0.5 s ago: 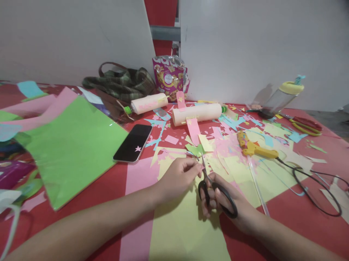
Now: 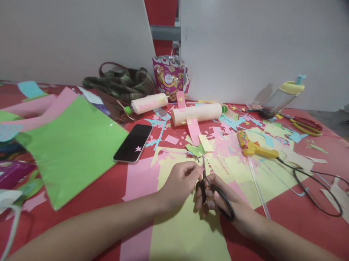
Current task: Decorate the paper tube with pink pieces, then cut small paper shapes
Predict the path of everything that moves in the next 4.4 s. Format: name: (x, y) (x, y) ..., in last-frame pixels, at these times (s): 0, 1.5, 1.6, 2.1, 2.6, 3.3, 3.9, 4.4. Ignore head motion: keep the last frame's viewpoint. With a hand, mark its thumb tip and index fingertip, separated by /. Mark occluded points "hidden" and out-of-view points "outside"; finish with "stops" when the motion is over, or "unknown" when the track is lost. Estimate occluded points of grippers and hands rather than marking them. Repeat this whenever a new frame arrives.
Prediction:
black-handled scissors: (208, 186) (207, 188) (207, 188) (205, 187) (211, 183) (227, 176) (225, 176) (227, 173)
small pink paper piece: (201, 171) (202, 173) (202, 173) (202, 173) (202, 173) (210, 190) (206, 190) (212, 184)
left hand: (203, 168)/(200, 184) (203, 171)/(197, 189) (202, 171)/(196, 189) (203, 171)/(199, 189) (203, 171)/(195, 185) (210, 193)/(196, 199) (206, 182)/(199, 193) (210, 182)/(204, 197)
right hand: (213, 192)/(209, 192) (209, 194)/(206, 199) (208, 194)/(206, 199) (207, 195)/(209, 196) (209, 188)/(215, 182) (212, 192)/(225, 177) (209, 192)/(223, 176) (212, 183)/(225, 173)

